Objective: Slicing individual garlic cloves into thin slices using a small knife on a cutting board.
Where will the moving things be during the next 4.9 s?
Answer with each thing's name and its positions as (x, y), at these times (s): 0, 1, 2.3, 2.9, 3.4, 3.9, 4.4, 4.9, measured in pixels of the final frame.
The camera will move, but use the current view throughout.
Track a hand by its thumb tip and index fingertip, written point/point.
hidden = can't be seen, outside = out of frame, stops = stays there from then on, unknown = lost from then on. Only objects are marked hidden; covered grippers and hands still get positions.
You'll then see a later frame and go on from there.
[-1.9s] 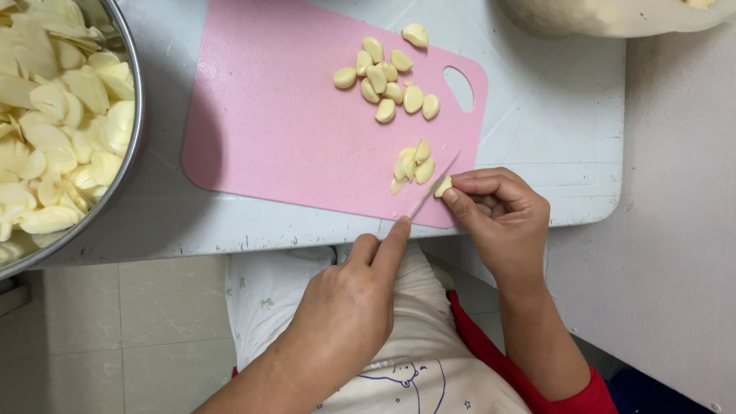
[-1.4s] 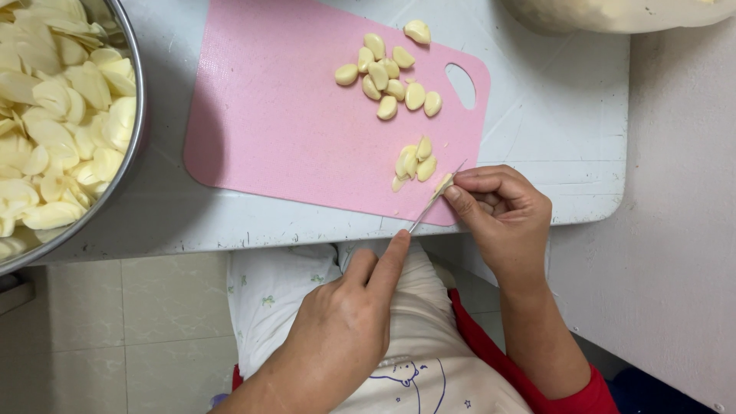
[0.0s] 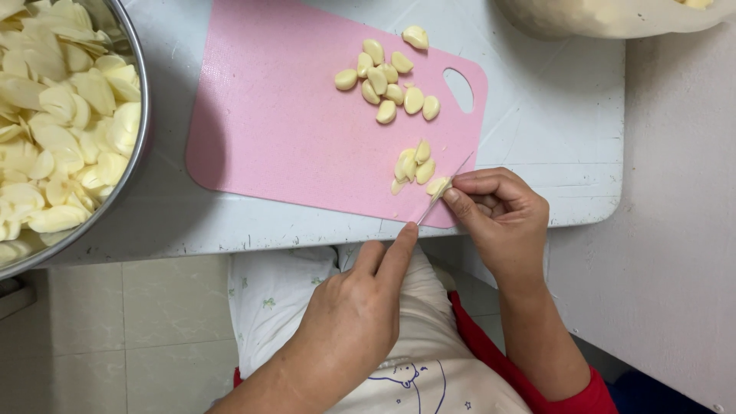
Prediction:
small knife: (435, 199) (431, 199) (428, 211) (435, 194) (429, 189) (422, 192) (413, 192) (422, 195)
peeled garlic clove: (430, 108) (430, 108) (430, 108) (430, 108) (430, 108) (430, 108) (452, 126) (448, 170)
left hand: (374, 291)/(408, 226) (373, 292)/(408, 227) (367, 304)/(402, 237) (376, 286)/(411, 222) (375, 275)/(405, 211) (379, 263)/(400, 212) (372, 269)/(390, 216) (381, 278)/(399, 219)

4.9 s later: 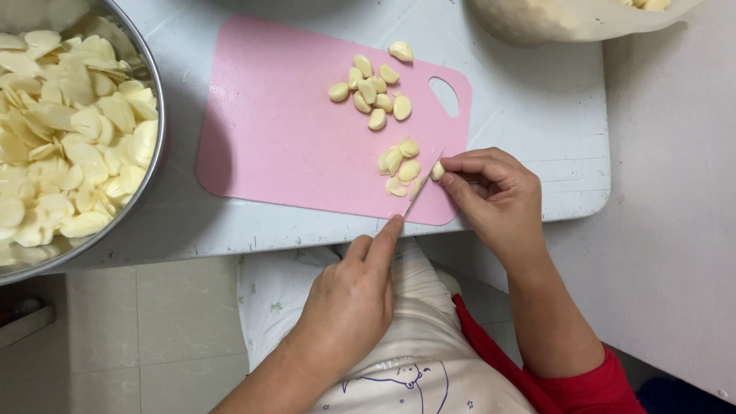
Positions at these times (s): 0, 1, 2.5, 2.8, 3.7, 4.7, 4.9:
small knife: (415, 194) (411, 198) (418, 208) (417, 210) (416, 208) (421, 206) (425, 196)
peeled garlic clove: (438, 170) (417, 189) (429, 192) stops
left hand: (380, 275)/(395, 218) (374, 279)/(389, 223) (375, 296)/(394, 235) (371, 296)/(393, 237) (371, 294)/(391, 235) (374, 292)/(398, 232) (380, 285)/(404, 223)
right hand: (440, 178)/(444, 163) (446, 198)/(426, 194) (432, 195)/(440, 187) stops

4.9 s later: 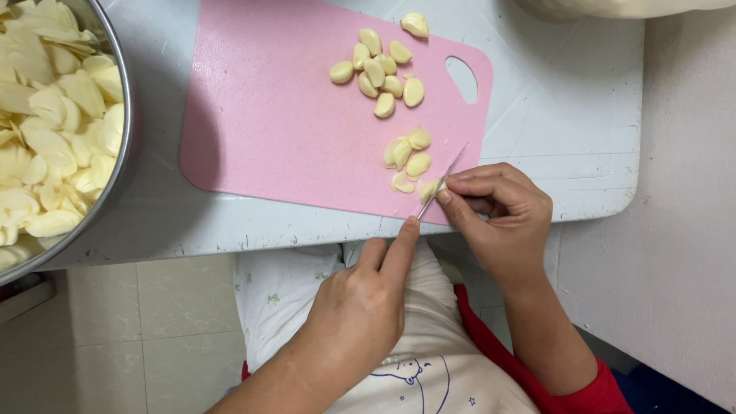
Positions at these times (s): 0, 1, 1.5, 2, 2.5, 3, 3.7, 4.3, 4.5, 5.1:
small knife: (434, 193) (425, 209) (433, 197) (425, 209) (430, 186) (424, 212) (434, 193) (431, 205) (427, 210) (433, 199)
left hand: (382, 287)/(409, 223) (375, 302)/(399, 239) (382, 292)/(408, 224) (372, 310)/(401, 235) (377, 281)/(405, 213) (374, 305)/(399, 241) (381, 284)/(411, 219) (379, 297)/(403, 232) (378, 303)/(401, 238) (382, 291)/(409, 227)

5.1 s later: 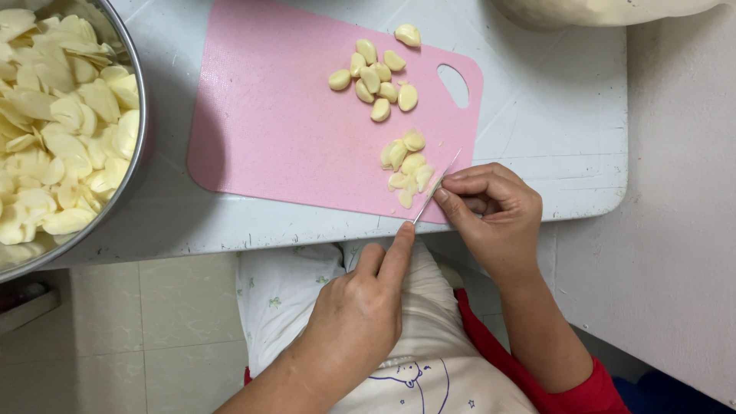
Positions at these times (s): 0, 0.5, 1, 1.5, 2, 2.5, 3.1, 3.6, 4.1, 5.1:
small knife: (428, 199) (424, 203) (421, 209) (425, 204) (435, 188) (419, 203) (422, 209) (431, 193) (419, 209) (410, 203)
left hand: (380, 289)/(406, 225) (373, 298)/(401, 229) (378, 301)/(397, 234) (380, 295)/(400, 231) (386, 279)/(413, 214) (378, 291)/(396, 228) (378, 298)/(397, 234) (392, 277)/(412, 215) (381, 298)/(396, 233) (375, 267)/(391, 224)
right hand: (439, 192)/(446, 189) (437, 191)/(445, 188) (439, 192)/(446, 189) (438, 192)/(445, 189) (439, 192)/(445, 190) (439, 192)/(445, 192) (440, 191)/(444, 191) (440, 192)/(444, 192) (426, 194)/(438, 187) outside

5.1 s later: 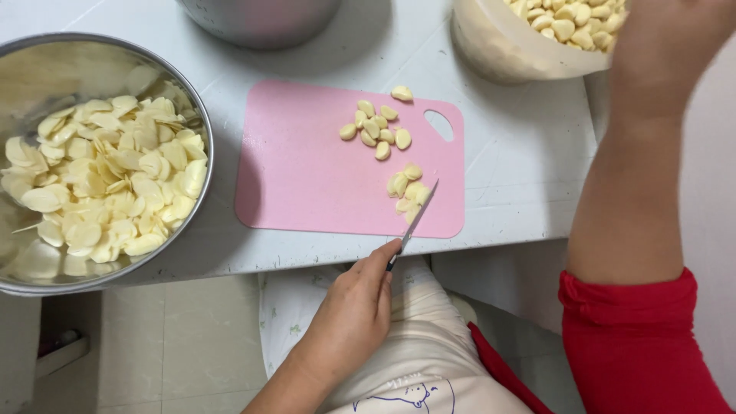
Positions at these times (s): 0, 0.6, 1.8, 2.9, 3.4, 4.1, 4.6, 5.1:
small knife: (413, 223) (412, 224) (424, 224) (423, 214) (425, 219) (433, 204) (420, 215) (424, 221)
peeled garlic clove: (401, 93) (433, 122) (435, 198) stops
left hand: (385, 279)/(397, 243) (386, 279)/(397, 243) (387, 306)/(403, 247) (393, 298)/(405, 235) (386, 303)/(405, 244) (398, 287)/(417, 226) (391, 293)/(403, 237) (388, 307)/(404, 246)
right hand: outside (432, 133)/(432, 121) (438, 207)/(444, 199) stops

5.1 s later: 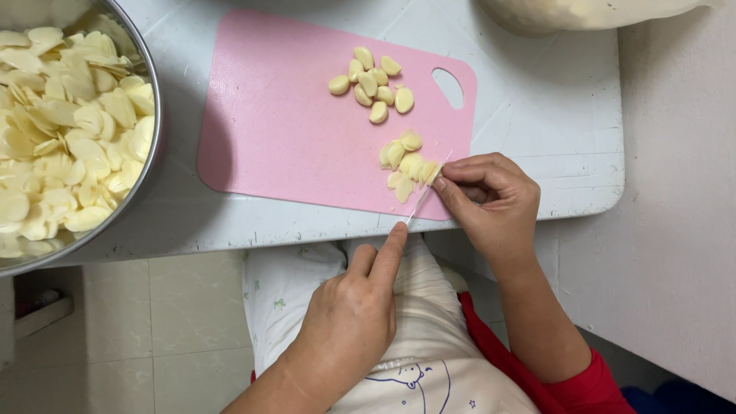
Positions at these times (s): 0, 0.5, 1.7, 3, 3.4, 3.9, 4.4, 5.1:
small knife: (421, 199) (429, 186) (420, 202) (430, 185) (417, 197) (422, 202) (429, 188) (421, 196)
left hand: (378, 292)/(397, 226) (385, 279)/(408, 212) (375, 296)/(396, 230) (386, 275)/(409, 210) (380, 289)/(396, 226) (378, 294)/(398, 231) (388, 282)/(409, 215) (378, 290)/(401, 220)

